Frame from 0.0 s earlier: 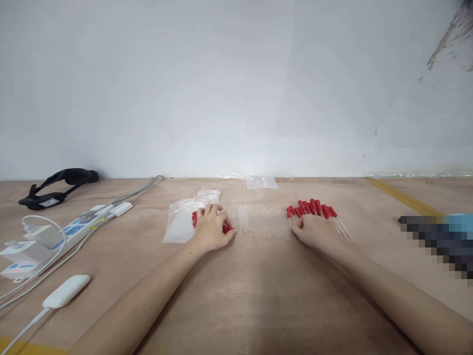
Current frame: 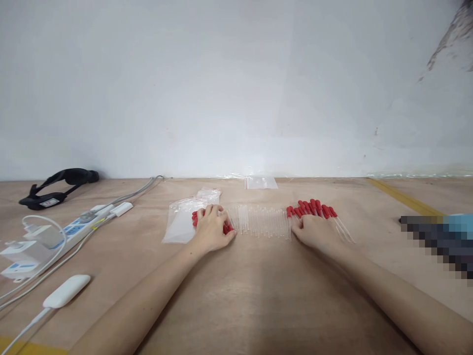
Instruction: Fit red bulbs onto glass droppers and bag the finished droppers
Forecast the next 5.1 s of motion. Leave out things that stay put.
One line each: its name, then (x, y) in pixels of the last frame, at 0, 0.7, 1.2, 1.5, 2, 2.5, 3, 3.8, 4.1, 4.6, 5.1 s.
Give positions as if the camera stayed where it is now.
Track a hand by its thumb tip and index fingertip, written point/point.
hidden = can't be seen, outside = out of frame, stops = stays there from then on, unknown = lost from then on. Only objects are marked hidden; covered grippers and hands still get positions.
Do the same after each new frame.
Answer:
red rubber bulb: (229, 228) (250, 243) (249, 234) (251, 235) (254, 244) (254, 248) (293, 193) hidden hidden hidden hidden
glass dropper tube: hidden (285, 226) (271, 233) (268, 237) (270, 245) (270, 248) (306, 203) hidden hidden hidden hidden
left hand: (234, 230)/(228, 226) (244, 246)/(250, 244) (252, 236)/(254, 236) (254, 237)/(255, 237) (258, 246)/(259, 250) (261, 251)/(261, 251) (255, 246)/(259, 232) (256, 248)/(259, 245) (256, 248)/(259, 246) (256, 248)/(259, 246) (254, 243)/(256, 241)
right hand: (298, 223)/(303, 235) (287, 227)/(282, 223) (281, 237)/(276, 238) (277, 241)/(273, 243) (277, 244)/(273, 249) (274, 246)/(277, 256) (305, 207)/(308, 216) (298, 214)/(311, 229) (293, 218)/(300, 229) (298, 212)/(304, 223) (290, 218)/(295, 226)

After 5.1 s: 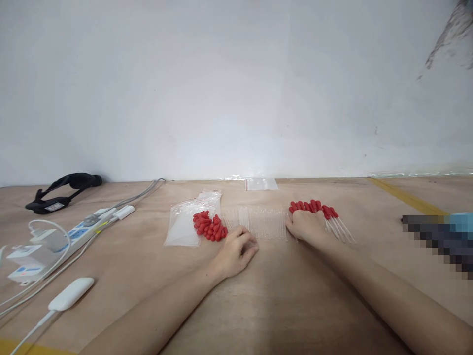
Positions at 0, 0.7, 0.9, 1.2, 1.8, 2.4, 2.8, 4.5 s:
red rubber bulb: hidden hidden hidden (216, 215) (239, 228) (250, 240) (254, 248) hidden
glass dropper tube: hidden (285, 215) (281, 231) (284, 235) (280, 228) (268, 241) (269, 249) hidden
left hand: (255, 245)/(256, 243) (221, 212)/(211, 212) (223, 212)/(214, 209) (216, 210)/(212, 210) (243, 231)/(245, 227) (255, 241)/(257, 240) (259, 251)/(262, 251) (257, 251)/(261, 239)
right hand: (291, 219)/(295, 227) (289, 218)/(289, 217) (284, 233)/(283, 229) (284, 235)/(283, 235) (286, 234)/(280, 232) (274, 244)/(267, 243) (275, 248)/(269, 250) unknown

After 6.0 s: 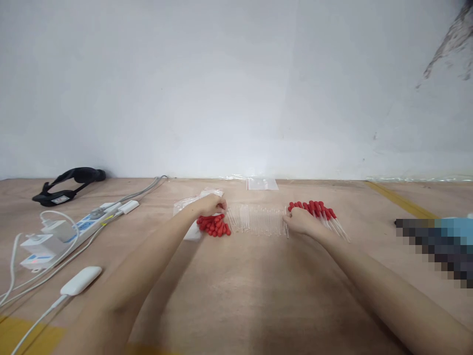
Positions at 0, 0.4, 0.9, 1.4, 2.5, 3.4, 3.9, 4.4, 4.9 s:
red rubber bulb: (222, 206) (222, 208) (248, 233) (248, 237) (250, 251) (311, 203) hidden hidden hidden
glass dropper tube: hidden (287, 219) (274, 233) (264, 239) (264, 250) (322, 219) hidden hidden hidden
glass dropper tube: hidden hidden hidden hidden hidden hidden hidden (285, 220) (276, 239)
left hand: (222, 211)/(224, 212) (222, 212)/(224, 212) (252, 237)/(244, 234) (254, 242)/(254, 237) (257, 253)/(257, 254) (252, 247)/(253, 242) (252, 248)/(254, 244) (246, 235)/(245, 236) (221, 213)/(215, 212)
right hand: (286, 216)/(288, 223) (289, 222)/(286, 220) (280, 238)/(275, 237) (274, 244)/(266, 242) (269, 250)/(267, 255) (309, 210)/(315, 220) (286, 218)/(291, 222) (285, 219)/(288, 223) (285, 244)/(279, 239)

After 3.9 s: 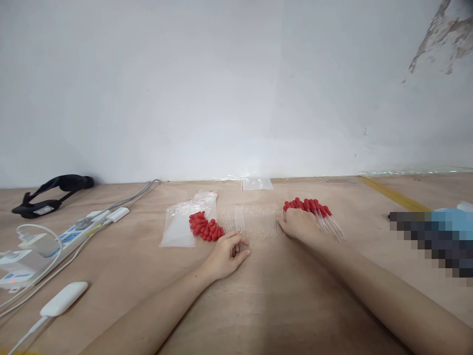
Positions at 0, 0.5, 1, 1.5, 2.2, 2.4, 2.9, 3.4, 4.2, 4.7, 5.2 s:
red rubber bulb: hidden hidden hidden (222, 213) (248, 245) (248, 244) (244, 244) (246, 252) (258, 232) (315, 206) hidden
glass dropper tube: hidden (280, 220) (272, 240) (274, 241) (268, 244) (266, 246) (261, 247) (262, 252) (273, 237) hidden hidden
left hand: (248, 251)/(249, 248) (241, 239)/(240, 240) (215, 217)/(209, 215) (216, 217)/(220, 212) (250, 246)/(251, 248) (252, 248)/(251, 246) (250, 246)/(250, 249) (252, 254)/(253, 255) (249, 254)/(249, 234) (249, 255)/(251, 251) (249, 255)/(251, 252)
right hand: (282, 218)/(287, 222) (280, 220)/(284, 224) (281, 246)/(276, 241) (283, 243)/(277, 243) (278, 248)/(274, 249) (276, 250)/(273, 251) (267, 250)/(262, 251) (269, 252)/(265, 257) (277, 235)/(278, 243) (305, 211)/(314, 223) (291, 215)/(300, 225)

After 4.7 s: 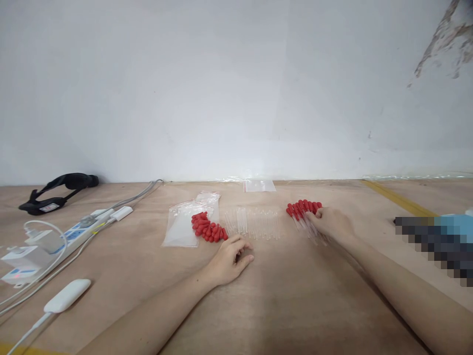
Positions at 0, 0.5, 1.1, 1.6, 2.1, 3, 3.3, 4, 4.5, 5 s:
red rubber bulb: hidden hidden hidden hidden (195, 212) (241, 253) (248, 252) (251, 244) (253, 253) (254, 258)
glass dropper tube: hidden hidden hidden hidden (284, 222) (281, 236) (274, 242) (268, 248) (270, 253) (269, 257)
left hand: (251, 256)/(254, 253) (252, 256)/(254, 253) (205, 207)/(204, 209) (207, 213)/(202, 213) (203, 216)/(198, 216) (237, 254)/(236, 252) (249, 254)/(247, 254) (257, 248)/(257, 248) (259, 255)/(260, 259) (261, 259)/(262, 262)
right hand: (308, 214)/(317, 226) (294, 218)/(303, 228) (278, 218)/(279, 220) (276, 218)/(277, 221) (292, 228)/(288, 225) (290, 240)/(287, 241) (283, 246)/(282, 248) (276, 253)/(274, 256) (277, 254)/(274, 259) (274, 257)/(276, 266)

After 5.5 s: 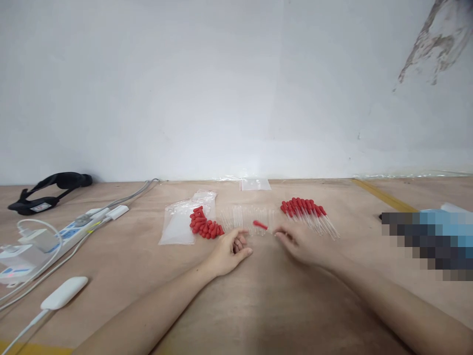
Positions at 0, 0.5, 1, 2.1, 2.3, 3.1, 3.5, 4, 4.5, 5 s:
red rubber bulb: (260, 225) (317, 210) hidden hidden hidden hidden hidden hidden hidden hidden
glass dropper tube: (275, 234) (327, 226) hidden hidden hidden hidden hidden hidden hidden hidden
red rubber bulb: hidden hidden hidden (197, 207) (197, 192) (245, 244) (248, 244) (249, 253) (249, 256) (278, 205)
glass dropper tube: hidden hidden hidden (281, 223) (276, 228) (263, 248) (263, 250) (266, 252) (264, 255) (291, 217)
left hand: (251, 251)/(252, 235) (251, 253)/(253, 248) (252, 253)/(253, 249) (199, 206)/(197, 207) (201, 197)/(201, 195) (253, 248)/(251, 248) (256, 247)/(253, 247) (259, 257)/(258, 258) (258, 258)/(258, 260) (251, 252)/(251, 243)
right hand: (280, 232)/(276, 236) (312, 213)/(315, 220) (298, 214)/(303, 218) (283, 222)/(285, 225) (283, 232)/(279, 230) (271, 253)/(269, 255) (269, 254)/(271, 259) (273, 253)/(270, 258) (269, 254)/(270, 263) (287, 218)/(288, 227)

